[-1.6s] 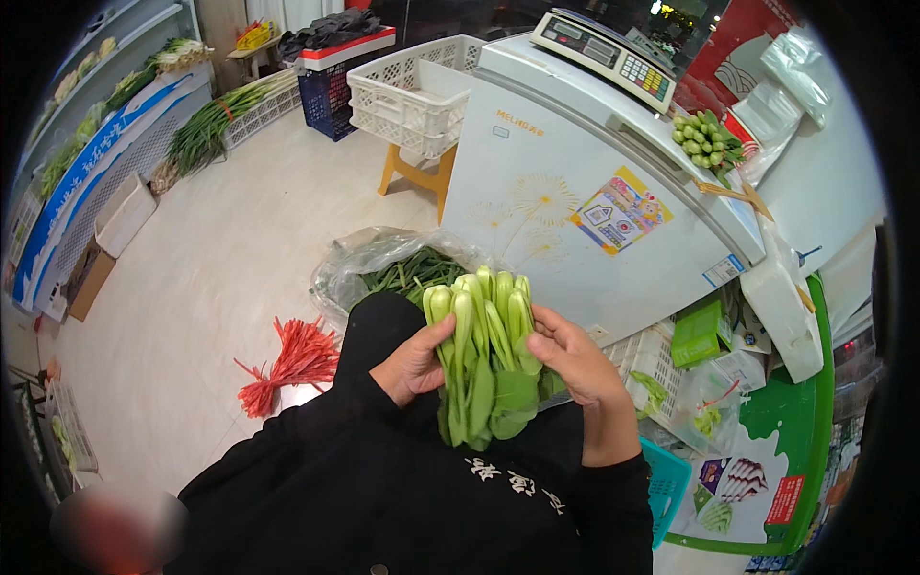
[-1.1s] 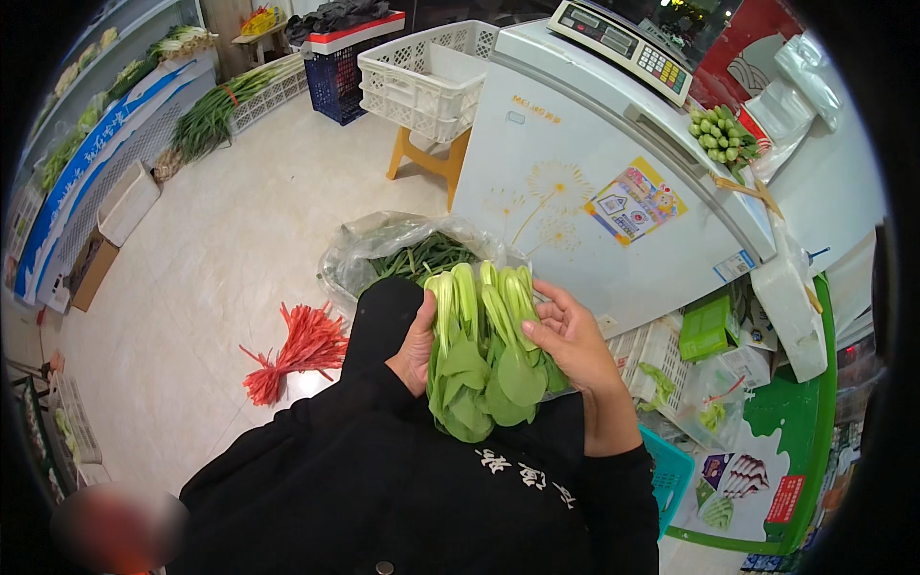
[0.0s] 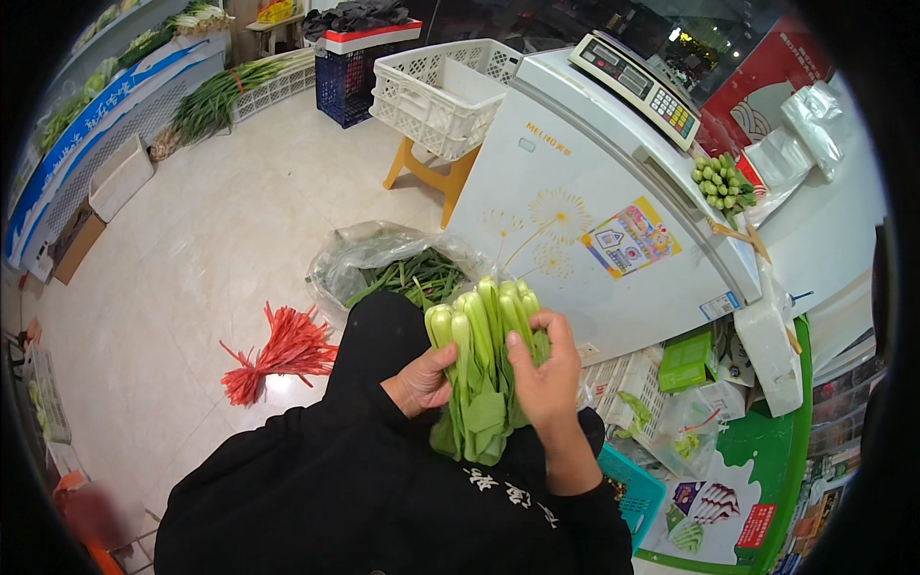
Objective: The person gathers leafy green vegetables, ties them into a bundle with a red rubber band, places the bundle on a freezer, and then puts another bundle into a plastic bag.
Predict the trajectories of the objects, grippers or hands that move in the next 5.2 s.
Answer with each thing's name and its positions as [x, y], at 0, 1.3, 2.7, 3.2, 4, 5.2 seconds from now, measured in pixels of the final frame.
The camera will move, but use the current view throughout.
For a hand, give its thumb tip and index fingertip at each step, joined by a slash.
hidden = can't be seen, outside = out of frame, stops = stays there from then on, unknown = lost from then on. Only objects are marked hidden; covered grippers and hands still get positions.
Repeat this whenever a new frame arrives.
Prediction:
loose bunch of bok choy: [482, 367] [524, 360] [645, 412] [652, 410] stops
plastic bag of bok choy: hidden [572, 365] [572, 365] [572, 365] [572, 365] [514, 343]
left hand: [444, 342]/[491, 329] [518, 341]/[520, 320] [445, 366]/[455, 337] [394, 340]/[399, 311] [407, 322]/[408, 300] [374, 349]/[392, 342]
right hand: [517, 336]/[535, 318] [488, 371]/[547, 311] [629, 392]/[659, 395] [738, 328]/[762, 323] [838, 309]/[836, 300] [488, 347]/[474, 339]

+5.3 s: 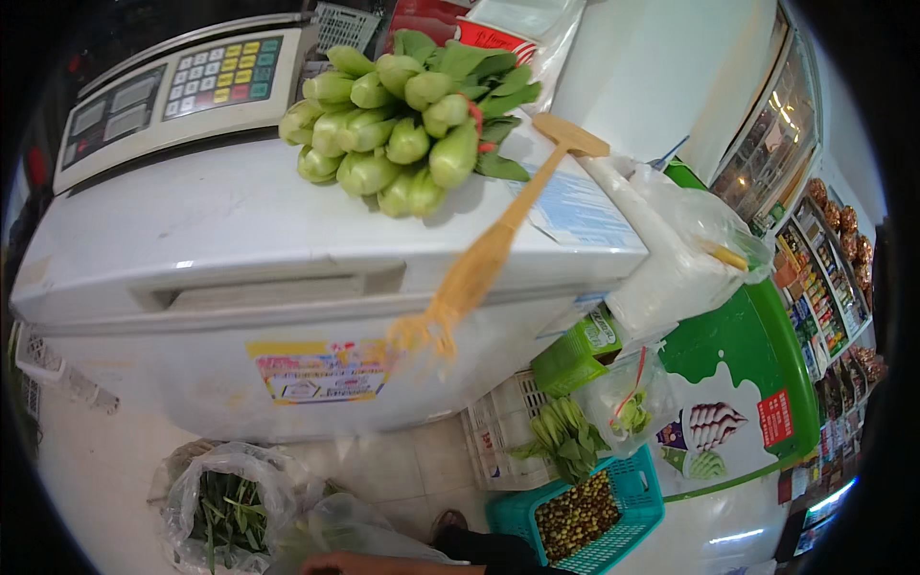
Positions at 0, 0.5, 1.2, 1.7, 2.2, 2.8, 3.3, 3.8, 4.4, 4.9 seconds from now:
clear plastic bag: hidden hidden hidden [658, 256] [655, 275] [749, 256] [732, 188] [783, 115] [735, 306] [332, 549]
plastic bag of bok choy: [345, 535] [349, 543] [411, 552] [411, 552] [411, 552] [411, 552] [411, 552] [411, 552] hidden hidden
left hand: outside outside [631, 310]/[640, 252] [569, 321]/[586, 263] [578, 325]/[587, 267] [755, 274]/[696, 184] [623, 141]/[612, 144] [725, 20]/[721, 20] [781, 385]/[778, 401] outside
right hand: outside outside [781, 174]/[778, 161] [599, 254]/[590, 243] [699, 251]/[698, 248] [781, 238]/[760, 239] [794, 214]/[790, 213] [841, 187]/[840, 182] [745, 347]/[707, 343] [707, 244]/[697, 253]

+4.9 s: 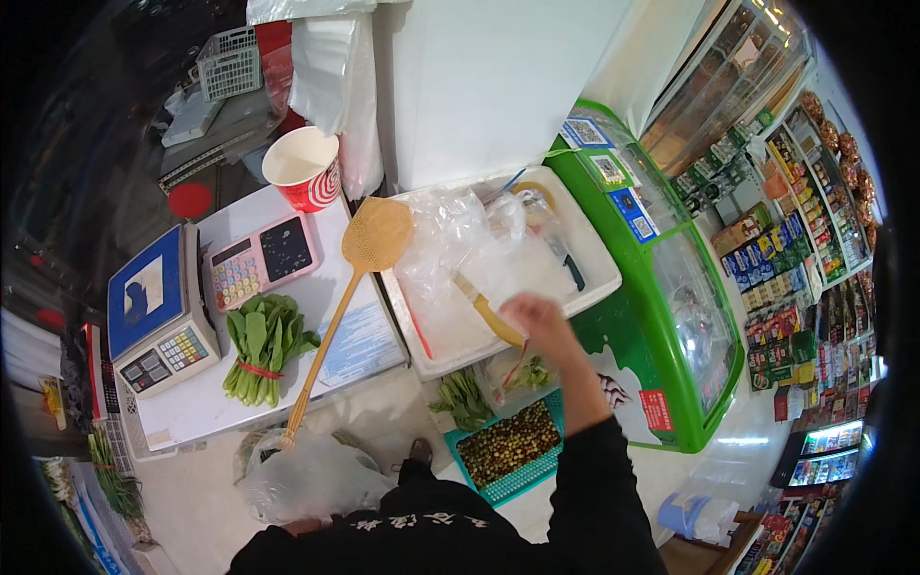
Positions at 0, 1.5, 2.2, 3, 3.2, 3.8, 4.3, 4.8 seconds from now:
clear plastic bag: [313, 482] [360, 434] [388, 436] [368, 436] [369, 435] [371, 441] stops
clear plastic bag: [510, 273] [591, 218] [538, 294] [581, 247] [567, 260] [567, 272] [566, 267] [550, 273]
left hand: [335, 514]/[333, 510] [359, 473]/[369, 471] [379, 473]/[387, 476] [371, 465]/[381, 470] [371, 465]/[379, 470] [371, 471]/[380, 476] stops
right hand: [505, 313]/[498, 317] [634, 221]/[639, 209] [559, 276]/[573, 262] [645, 243]/[647, 249] [627, 258]/[634, 255] [517, 319]/[525, 298] [528, 264]/[532, 264] [520, 312]/[529, 301]

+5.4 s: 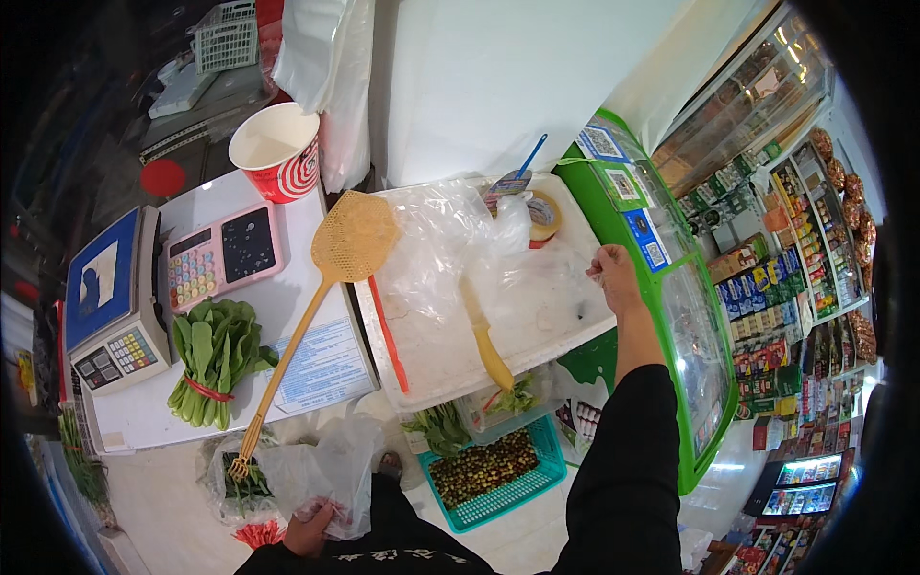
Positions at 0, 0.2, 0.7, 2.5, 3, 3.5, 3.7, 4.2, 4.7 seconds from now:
clear plastic bag: [325, 469] [325, 472] [327, 475] [323, 473] [323, 449] [336, 391] [332, 386] [328, 388] [335, 384]
clear plastic bag: [535, 287] [524, 293] [509, 269] [592, 253] [571, 297] [543, 306] stops
small white plastic bag: [509, 227] [509, 227] [509, 227] [509, 227] [509, 227] [509, 227] [509, 227] [534, 209] [601, 227]
left hand: [326, 505]/[337, 508] [328, 505]/[338, 508] [328, 507]/[338, 511] [326, 505]/[337, 508] [311, 479]/[316, 476] [331, 388]/[319, 385] [330, 384]/[321, 384] [332, 385]/[325, 381] [335, 385]/[328, 376]
right hand: [595, 250]/[592, 257] [559, 276]/[567, 300] [549, 221]/[551, 220] [676, 247]/[670, 248] [642, 295]/[645, 294] [547, 265]/[545, 260] [540, 286]/[543, 279] [532, 249]/[543, 236] [601, 250]/[603, 232]

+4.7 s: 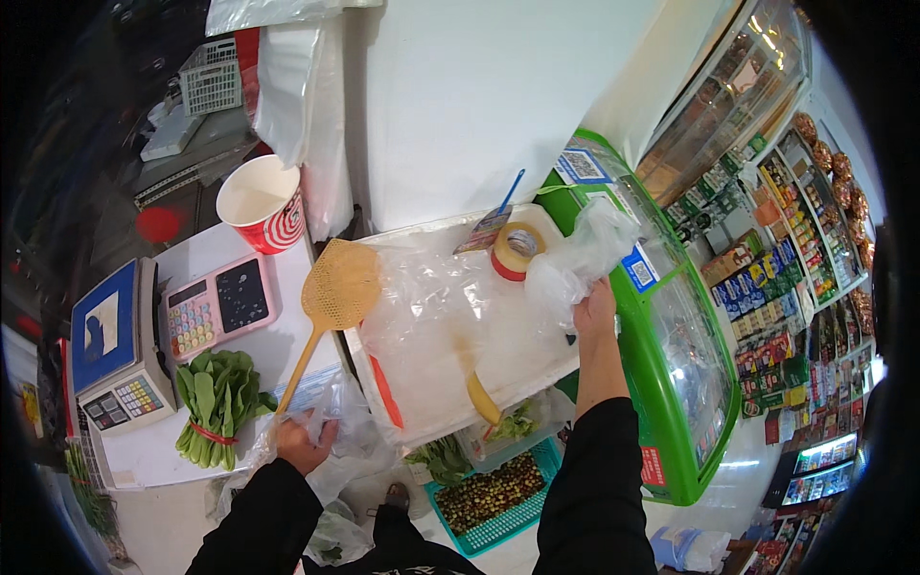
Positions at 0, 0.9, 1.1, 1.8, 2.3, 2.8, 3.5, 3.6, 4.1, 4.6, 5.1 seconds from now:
clear plastic bag: [517, 345] [517, 345] [517, 345] [517, 345] [530, 334] [641, 284] [517, 294] stops
yellow knife: [473, 379] [473, 379] [473, 379] [473, 379] [473, 379] [473, 379] [452, 350] [452, 349] [421, 350] [491, 369] [480, 350]
small white plastic bag: [578, 259] [531, 279] [531, 279] [531, 279] [531, 279] [531, 279] hidden hidden hidden hidden hidden
crinkled transparent plastic wrap: [431, 290] [409, 298] [445, 258] hidden hidden hidden hidden hidden hidden hidden hidden
right hand: [587, 275]/[588, 257] [404, 306]/[407, 304] [470, 274]/[466, 273] [547, 329]/[564, 321] [566, 338]/[574, 338] [638, 303]/[635, 287] [468, 396]/[482, 368] [471, 393]/[484, 365] [476, 402]/[463, 361] [536, 413]/[531, 381] [519, 390]/[492, 386]

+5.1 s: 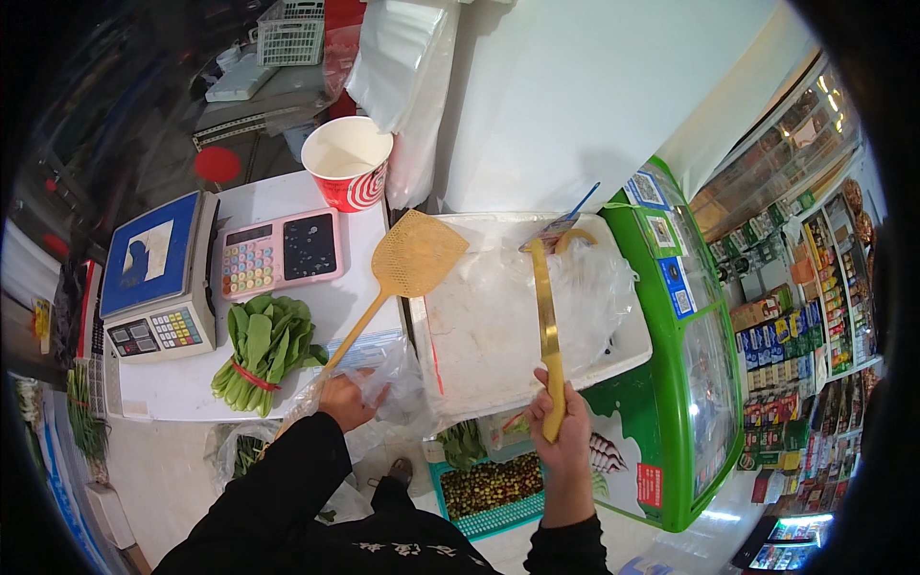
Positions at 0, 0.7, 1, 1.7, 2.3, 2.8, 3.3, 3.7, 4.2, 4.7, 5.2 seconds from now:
clear plastic bag: [374, 384] [375, 385] [377, 386] [388, 388] [396, 394] [397, 388] [404, 385] [406, 377] [412, 383] [416, 389] [406, 385]
yellow knife: [549, 338] [486, 304] [489, 270] [478, 248] stops
left hand: [384, 389]/[376, 378] [384, 389]/[377, 378] [385, 390]/[376, 379] [387, 402]/[379, 391] [386, 411]/[387, 386] [390, 405]/[390, 382] [401, 396]/[396, 381] [402, 392]/[396, 380] [401, 407]/[400, 386] [401, 405]/[400, 384] [401, 398]/[404, 376]
right hand: [563, 384]/[539, 376] [455, 316]/[458, 316] [458, 268]/[458, 270] [458, 257]/[459, 255] [550, 269]/[551, 262] [470, 173]/[467, 167] [458, 6]/outside outside outside outside outside

